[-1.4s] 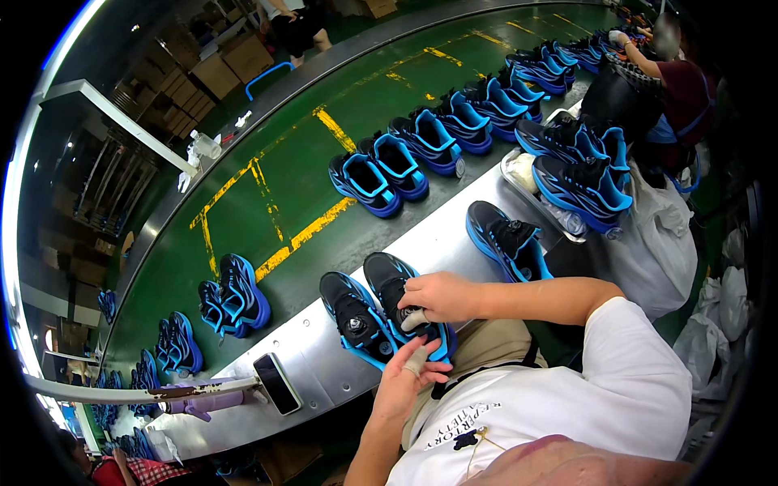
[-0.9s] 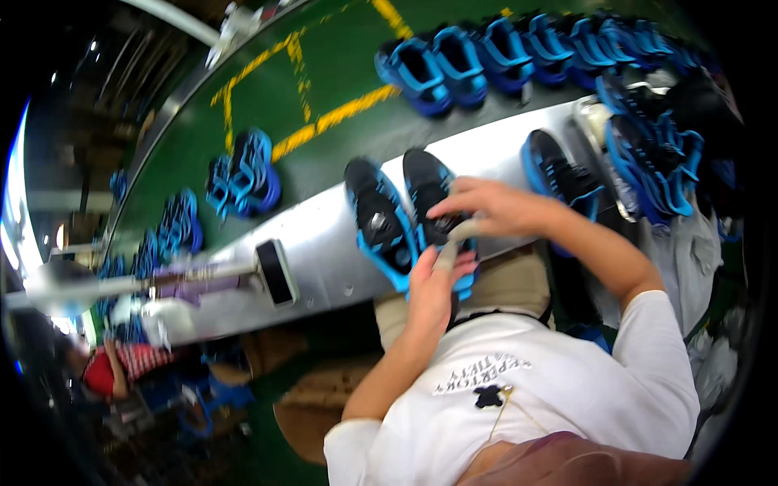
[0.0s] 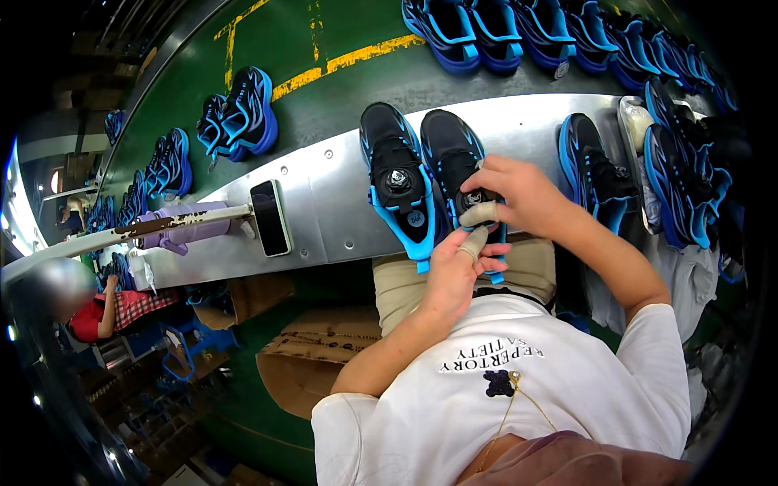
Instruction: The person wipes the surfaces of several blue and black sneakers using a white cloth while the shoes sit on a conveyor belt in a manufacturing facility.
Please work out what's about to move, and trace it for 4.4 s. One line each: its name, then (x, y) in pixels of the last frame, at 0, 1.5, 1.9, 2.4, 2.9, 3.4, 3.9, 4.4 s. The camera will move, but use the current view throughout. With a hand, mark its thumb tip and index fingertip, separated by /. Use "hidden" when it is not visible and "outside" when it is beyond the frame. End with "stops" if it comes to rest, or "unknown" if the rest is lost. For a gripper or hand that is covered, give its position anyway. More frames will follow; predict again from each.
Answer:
black and blue sneaker: (397, 182) (404, 179) (406, 186) (412, 182) (414, 181) (414, 181) (413, 180) (411, 174)
black and blue sneaker: (462, 188) (482, 199) stops
left hand: (480, 230)/(491, 221) (406, 181)/(402, 164) (415, 199)/(409, 171) (423, 187)/(404, 157) (431, 191)/(419, 158) (441, 193)/(410, 165) (427, 192)/(420, 170) (425, 213)/(439, 202)
right hand: (478, 211)/(472, 191) (406, 147)/(407, 135) (372, 135)/(377, 106) (391, 125)/(387, 98) (397, 121)/(389, 100) (398, 122)/(390, 101) (400, 122)/(392, 101) (431, 204)/(406, 187)

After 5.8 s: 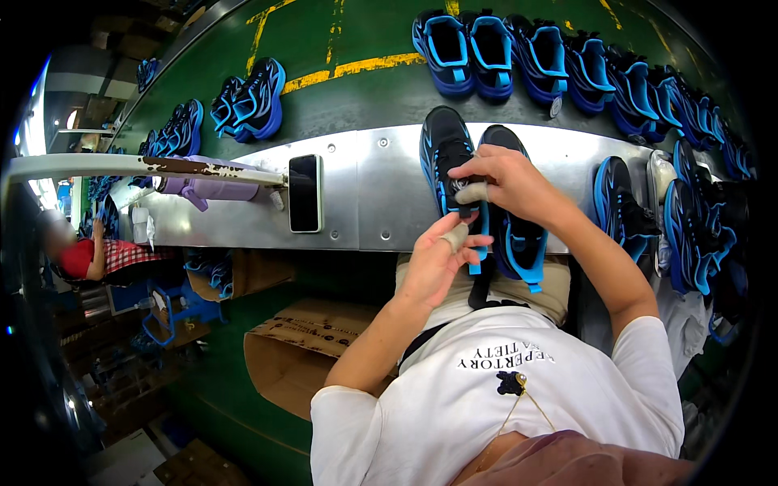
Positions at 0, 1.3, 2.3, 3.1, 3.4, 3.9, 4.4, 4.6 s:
black and blue sneaker: (455, 180) (303, 65) stops
black and blue sneaker: (444, 53) (444, 56) (471, 192) (463, 186) (463, 192) stops
black and blue sneaker: (490, 55) (494, 65) (528, 186) (546, 185) (546, 190) (554, 193) stops
left hand: (464, 224)/(472, 211) (475, 81)/(462, 73) (476, 205)/(496, 176) (489, 223)/(499, 199) (491, 226)/(501, 197) (506, 205)/(502, 196) (506, 203)/(502, 187) (500, 209)/(496, 193)
right hand: (466, 199)/(460, 178) (499, 93)/(507, 85) (542, 191)/(523, 158) (536, 219)/(526, 193) (526, 228)/(528, 212) (538, 212)/(529, 196) (546, 211)/(552, 197) (550, 209)/(547, 189)

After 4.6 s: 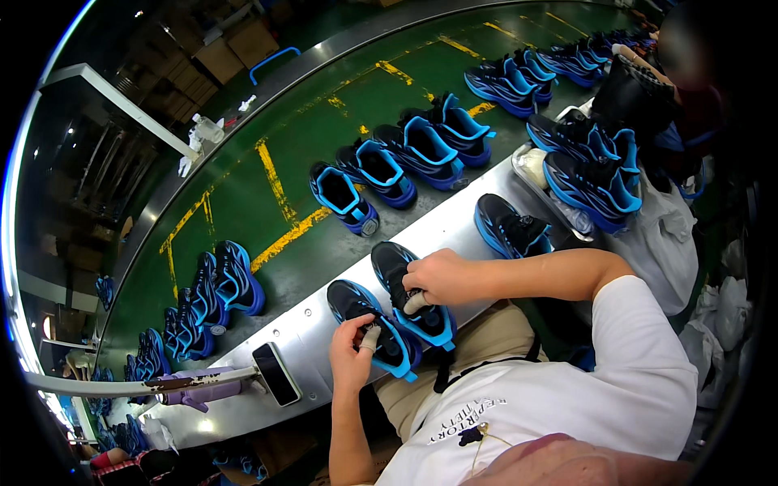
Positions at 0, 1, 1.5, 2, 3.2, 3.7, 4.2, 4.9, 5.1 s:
black and blue sneaker: (368, 327) (383, 316) (383, 316) (383, 316) (383, 316) (383, 316) (383, 316) (395, 307) (394, 314)
black and blue sneaker: (411, 293) (413, 288) (413, 288) (424, 285) (433, 282) (431, 285) (432, 283) (434, 282) (440, 280)
left hand: (379, 333)/(371, 323) (435, 310)/(443, 301) (437, 311)/(445, 300) (441, 310)/(453, 302) (441, 287)/(430, 290) (449, 317)/(460, 322) (455, 309)/(461, 295) (418, 303)/(404, 294) (408, 314)/(404, 303)
right hand: (416, 308)/(409, 292) (430, 302)/(422, 293) (432, 287)/(413, 280) (442, 301)/(427, 291) (445, 301)/(423, 273) (448, 297)/(431, 279) (445, 290)/(440, 275) (435, 282)/(426, 271) (381, 289)/(374, 271)

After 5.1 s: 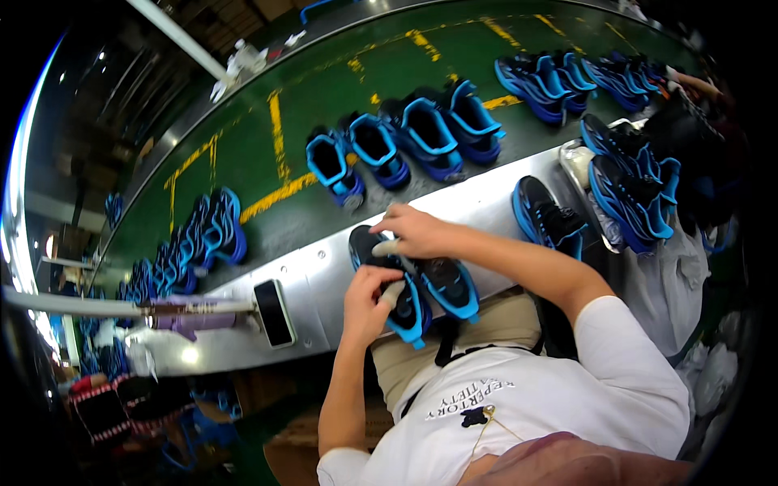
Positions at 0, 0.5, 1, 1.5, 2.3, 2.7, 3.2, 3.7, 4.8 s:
black and blue sneaker: (389, 282) (399, 284) (398, 276) (398, 276) (395, 274) (399, 275) (403, 265) (276, 178) (270, 201)
black and blue sneaker: (440, 270) (440, 270) (440, 270) (440, 270) (440, 270) (440, 270) (454, 264) (322, 179) (315, 190)
black and blue sneaker: (334, 166) (334, 166) (334, 166) (334, 166) (334, 166) (334, 166) (322, 168) (390, 128) (411, 260)
black and blue sneaker: (376, 149) (376, 149) (376, 149) (376, 149) (376, 149) (376, 149) (361, 150) (432, 123) (462, 261)
left hand: (400, 288)/(398, 276) (403, 283)/(398, 261) (405, 303)/(420, 297) (409, 301)/(424, 293) (416, 300)/(427, 290) (422, 304)/(429, 294) (472, 316)/(466, 296) (330, 216)/(322, 216) (422, 268)/(432, 252)
right hand: (378, 255)/(375, 234) (368, 259)/(356, 231) (412, 289)/(390, 279) (414, 287)/(399, 272) (411, 288)/(399, 275) (410, 296)/(404, 286) (332, 210)/(338, 187) (414, 162)/(420, 144) (471, 264)/(444, 251)

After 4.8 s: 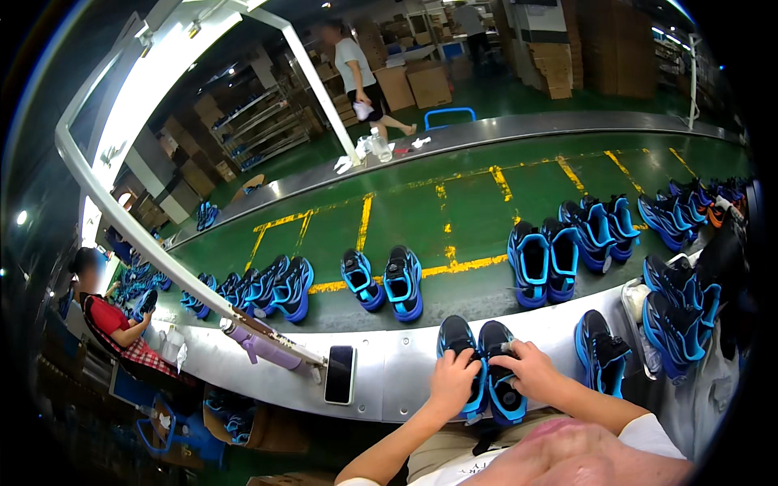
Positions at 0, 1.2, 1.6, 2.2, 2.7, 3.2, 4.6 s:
black and blue sneaker: (459, 364) (469, 365) (472, 366) (478, 364) (478, 365) (487, 361) (487, 361)
black and blue sneaker: (502, 371) (514, 368) (515, 369) (523, 366) (529, 364) (536, 359) (535, 359)
left hand: (466, 375)/(479, 364) (479, 379)/(490, 359) (480, 382)/(490, 357) (494, 363)/(495, 357) (492, 370)/(498, 362) (537, 386)/(539, 387) (545, 384)/(549, 382)
right hand: (510, 380)/(490, 364) (518, 397)/(502, 371) (505, 409)/(512, 373) (526, 371)/(526, 360) (522, 374)/(536, 362) (537, 369)/(535, 355) (545, 378)/(538, 363)

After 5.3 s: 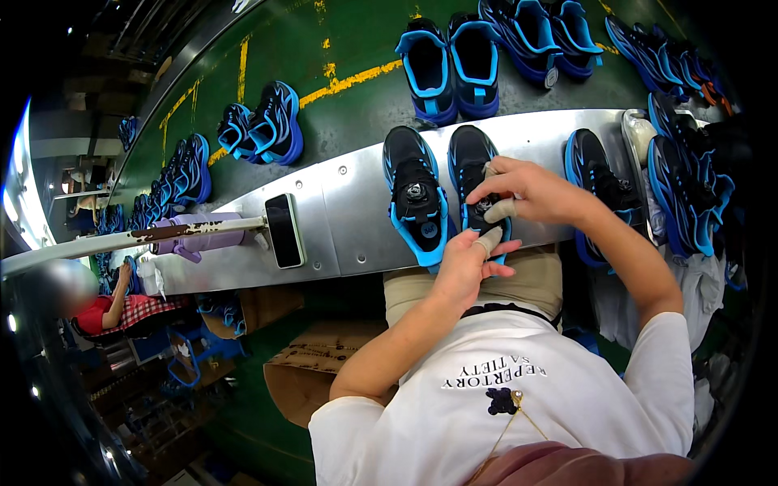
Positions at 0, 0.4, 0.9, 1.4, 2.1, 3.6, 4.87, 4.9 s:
black and blue sneaker: (417, 196) (417, 196) (417, 196) (417, 196) (420, 197) (430, 203) (451, 191) (450, 192)
black and blue sneaker: (479, 192) (480, 192) (495, 188) (521, 204) (513, 199) stops
left hand: (496, 231)/(503, 224) (498, 232)/(505, 227) (486, 232)/(491, 221) (471, 232)/(481, 247) (420, 201)/(420, 192) (433, 193)/(423, 177) (464, 193)/(449, 178) (466, 192)/(448, 178)
right hand: (493, 222)/(483, 204) (487, 221)/(480, 202) (476, 220)/(468, 205) (483, 93)/(471, 68) (384, 140)/(391, 124) (392, 145)/(397, 149) (422, 143)/(417, 137) (421, 143)/(416, 137)

